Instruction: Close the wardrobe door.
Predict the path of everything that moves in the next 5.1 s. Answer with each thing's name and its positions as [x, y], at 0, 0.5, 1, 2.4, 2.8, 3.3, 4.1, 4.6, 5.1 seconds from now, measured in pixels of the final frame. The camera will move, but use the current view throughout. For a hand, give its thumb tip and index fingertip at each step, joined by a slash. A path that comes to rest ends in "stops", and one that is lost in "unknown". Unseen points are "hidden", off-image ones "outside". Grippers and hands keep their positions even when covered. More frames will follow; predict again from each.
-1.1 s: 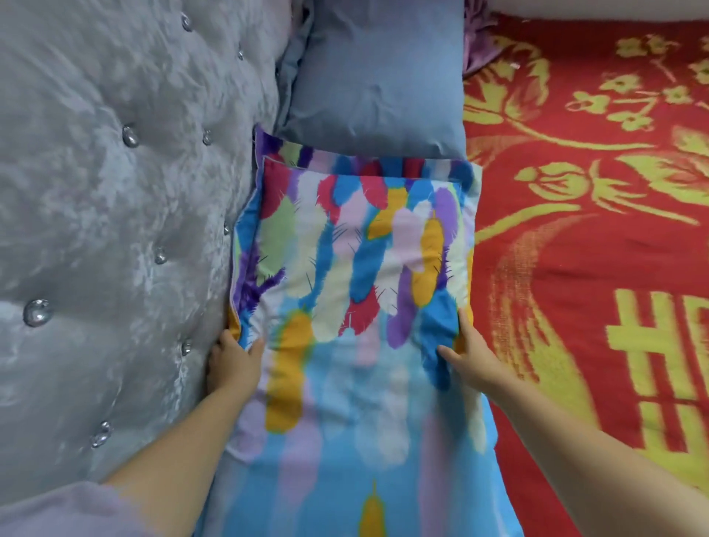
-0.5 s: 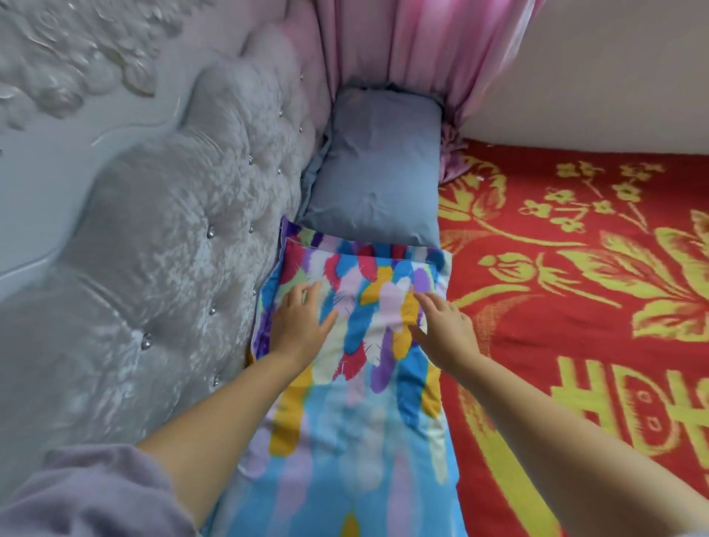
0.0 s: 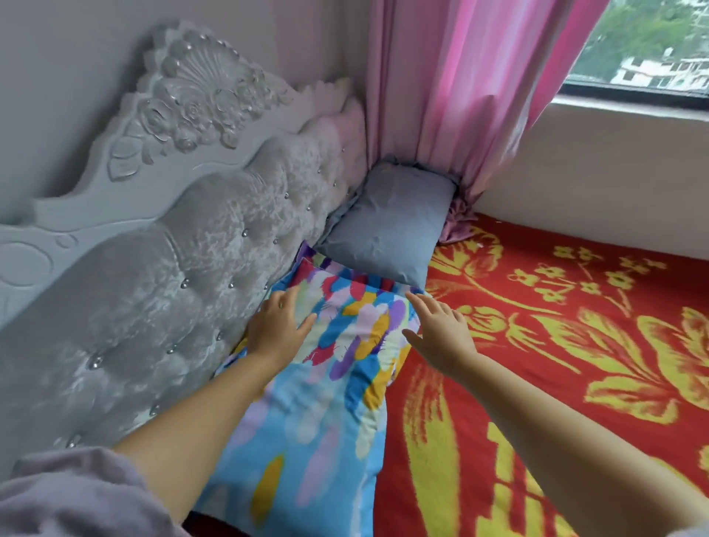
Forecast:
left hand: [312, 315]/[294, 292] [207, 517]/[161, 461] unknown
right hand: [401, 327]/[408, 289] [364, 452]/[350, 384] unknown

